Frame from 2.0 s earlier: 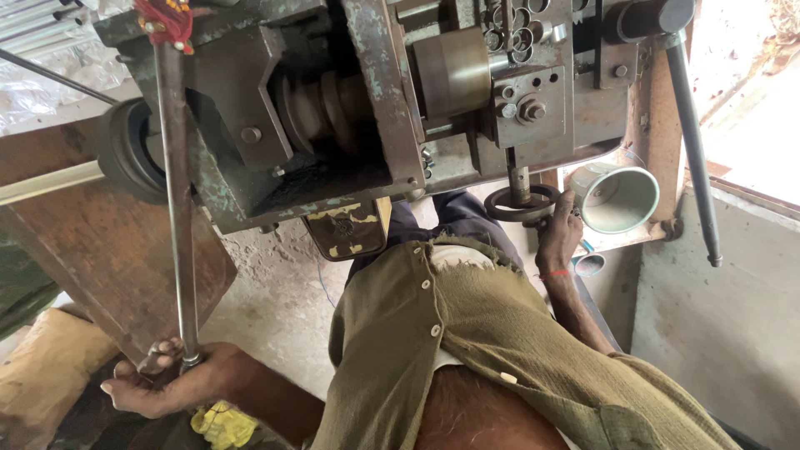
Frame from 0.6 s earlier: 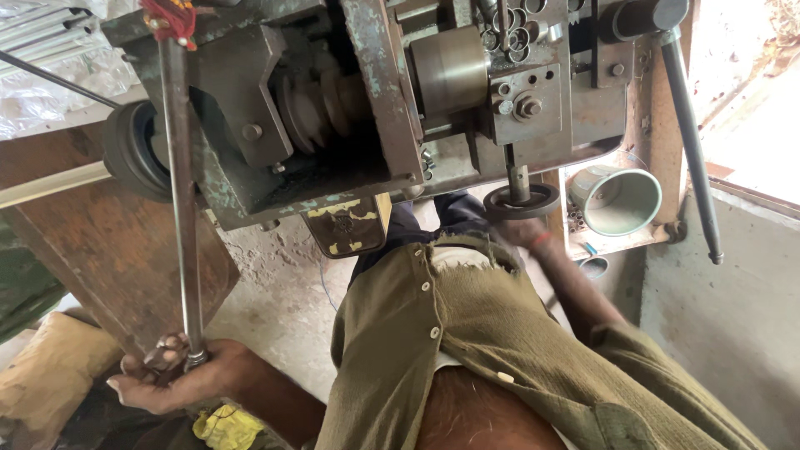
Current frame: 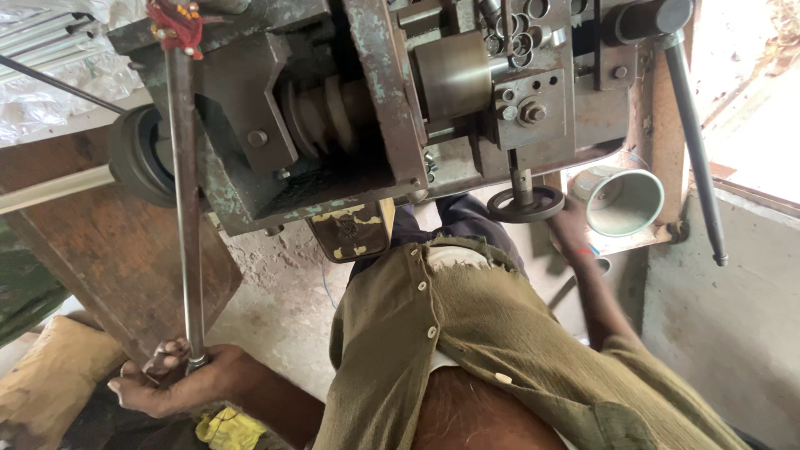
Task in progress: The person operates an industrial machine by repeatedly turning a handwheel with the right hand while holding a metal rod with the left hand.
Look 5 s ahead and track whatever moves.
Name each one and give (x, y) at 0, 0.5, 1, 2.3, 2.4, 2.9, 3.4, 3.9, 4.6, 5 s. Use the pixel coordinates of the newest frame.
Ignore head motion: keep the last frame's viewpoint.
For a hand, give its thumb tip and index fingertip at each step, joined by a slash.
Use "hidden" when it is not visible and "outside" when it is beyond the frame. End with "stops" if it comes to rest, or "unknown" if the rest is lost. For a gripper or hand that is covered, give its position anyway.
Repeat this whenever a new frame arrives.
left hand: (114, 390)/(136, 362) (132, 393)/(137, 362) (125, 390)/(142, 364) (135, 393)/(136, 365) (165, 354)/(127, 385) (120, 399)/(136, 366) (123, 390)/(138, 366) (123, 394)/(141, 363) (164, 351)/(122, 385) (123, 402)/(139, 364)
right hand: (531, 211)/(528, 204) (572, 197)/(542, 194) (588, 194)/(554, 220) (528, 211)/(532, 201) (500, 213)/(504, 204) (508, 223)/(502, 228) (582, 194)/(547, 225) (570, 194)/(544, 218) (498, 213)/(499, 216) (505, 232)/(501, 211)

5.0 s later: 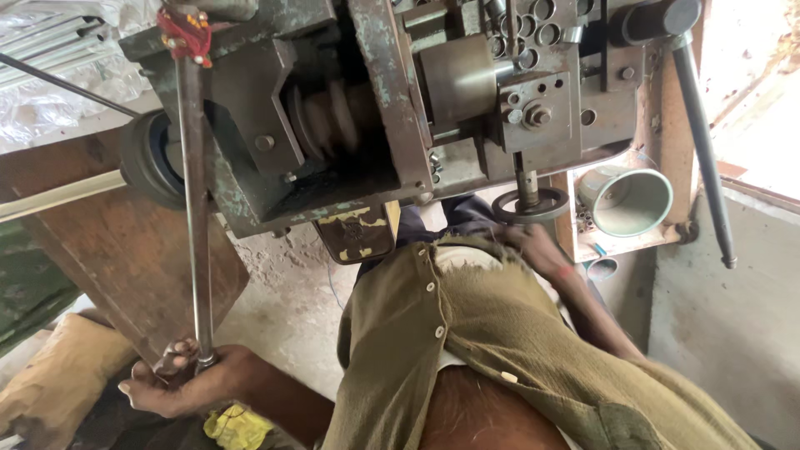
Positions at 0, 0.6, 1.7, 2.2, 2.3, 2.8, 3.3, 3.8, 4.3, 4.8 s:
left hand: (131, 396)/(146, 360) (125, 390)/(143, 363) (129, 392)/(143, 360) (143, 391)/(156, 366) (166, 361)/(137, 388) (123, 390)/(144, 359) (127, 387)/(144, 358) (131, 389)/(147, 359) (134, 396)/(145, 360) (180, 352)/(138, 385)
right hand: (508, 228)/(505, 208) (572, 197)/(544, 198) (523, 199)/(522, 203) (526, 208)/(522, 203) (512, 209)/(509, 206) (500, 223)/(499, 229) (584, 196)/(550, 197) (591, 190)/(554, 210) (554, 206)/(545, 214) (515, 204)/(519, 209)

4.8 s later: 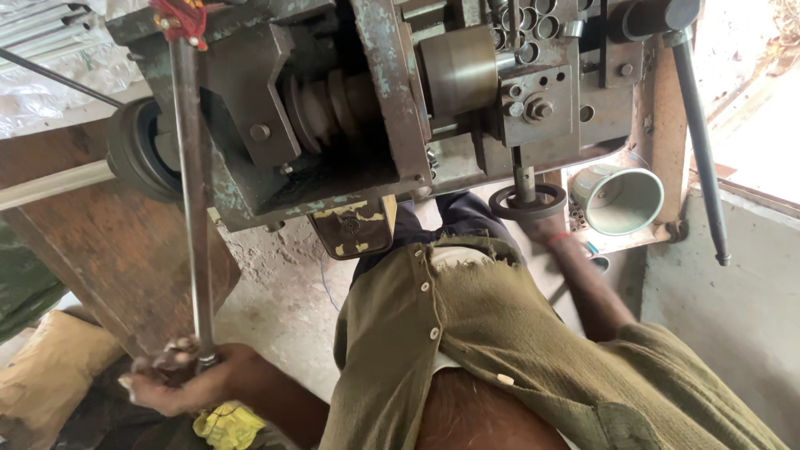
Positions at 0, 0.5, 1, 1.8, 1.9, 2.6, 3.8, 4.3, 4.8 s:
left hand: (171, 350)/(126, 383) (113, 387)/(132, 359) (113, 391)/(133, 362) (115, 394)/(139, 362) (120, 395)/(137, 360) (115, 396)/(125, 359) (111, 393)/(134, 364) (121, 391)/(136, 357) (129, 389)/(149, 363)
right hand: (510, 205)/(514, 210) (496, 224)/(495, 223) (584, 193)/(546, 211) (490, 209)/(491, 211) (540, 208)/(533, 210) (513, 232)/(506, 231) (582, 196)/(546, 219) (506, 203)/(504, 207) (528, 211)/(526, 199)

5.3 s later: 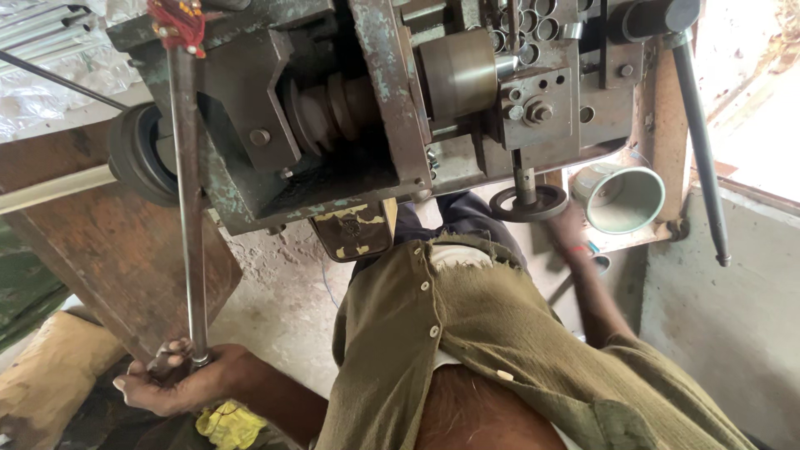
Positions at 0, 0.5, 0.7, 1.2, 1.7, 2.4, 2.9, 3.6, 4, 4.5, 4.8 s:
left hand: (122, 393)/(144, 359) (123, 390)/(141, 360) (122, 393)/(139, 362) (129, 391)/(142, 359) (120, 386)/(142, 356) (119, 391)/(139, 361) (118, 392)/(139, 360) (125, 390)/(146, 362) (158, 364)/(116, 377) (154, 355)/(110, 378) (120, 393)/(140, 360)
right hand: (528, 208)/(525, 205) (581, 193)/(547, 195) (587, 191)/(548, 215) (510, 216)/(510, 217) (502, 229)/(496, 231) (523, 206)/(519, 199) (581, 193)/(544, 199) (522, 211)/(514, 229) (544, 224)/(531, 235) (509, 218)/(506, 219) (517, 204)/(520, 206)

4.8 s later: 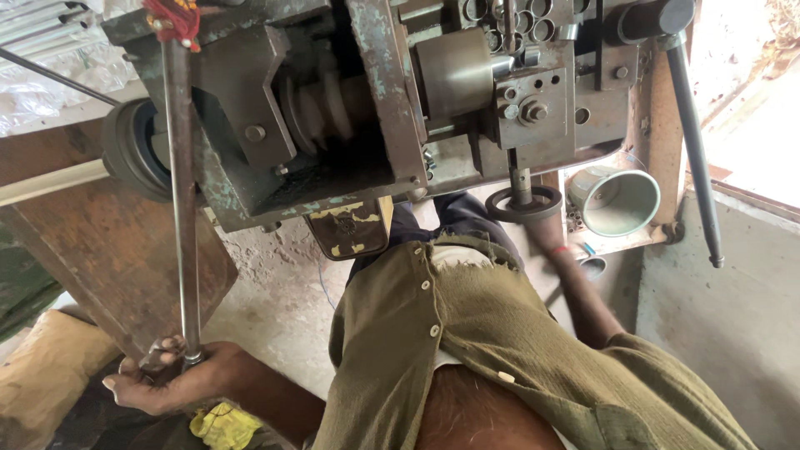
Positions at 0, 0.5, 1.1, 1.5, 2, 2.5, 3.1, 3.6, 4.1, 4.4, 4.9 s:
left hand: (111, 393)/(133, 360) (111, 390)/(132, 359) (120, 394)/(134, 357) (117, 388)/(125, 357) (180, 346)/(123, 385) (116, 392)/(130, 356) (114, 384)/(133, 356) (120, 384)/(132, 354) (116, 389)/(132, 355) (128, 390)/(138, 363) (106, 387)/(131, 360)
right hand: (513, 206)/(515, 209) (575, 197)/(539, 198) (574, 192)/(547, 221) (518, 199)/(517, 200) (521, 211)/(521, 200) (506, 208)/(508, 206) (579, 190)/(544, 202) (567, 191)/(548, 220) (542, 226)/(530, 238) (521, 212)/(522, 202) (522, 208)/(520, 203)

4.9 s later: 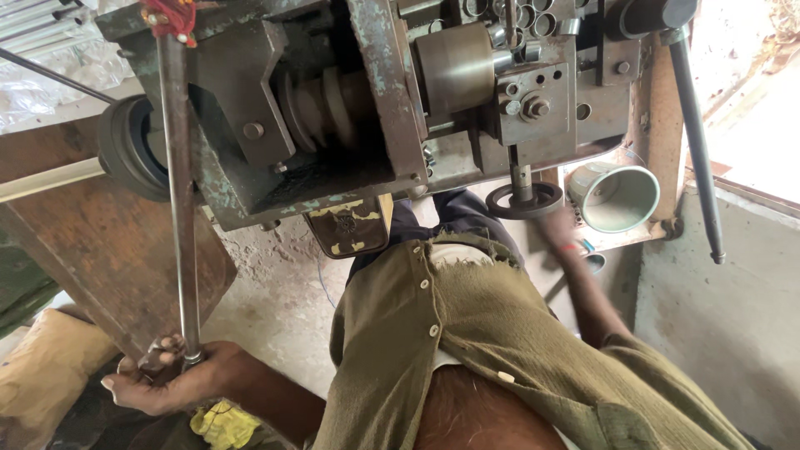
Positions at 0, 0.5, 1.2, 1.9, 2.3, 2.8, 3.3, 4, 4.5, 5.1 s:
left hand: (107, 387)/(131, 360) (112, 391)/(128, 358) (111, 388)/(132, 355) (175, 345)/(134, 382) (109, 385)/(128, 348) (111, 387)/(133, 357) (117, 384)/(135, 359) (105, 388)/(124, 360) (128, 383)/(140, 360) (101, 387)/(122, 361)
right hand: (524, 206)/(522, 201) (573, 194)/(542, 194) (548, 200)/(531, 220) (509, 205)/(510, 205) (519, 229)/(525, 205) (559, 200)/(532, 216) (589, 191)/(548, 210) (516, 199)/(520, 210) (529, 214)/(528, 208) (489, 224)/(486, 224)

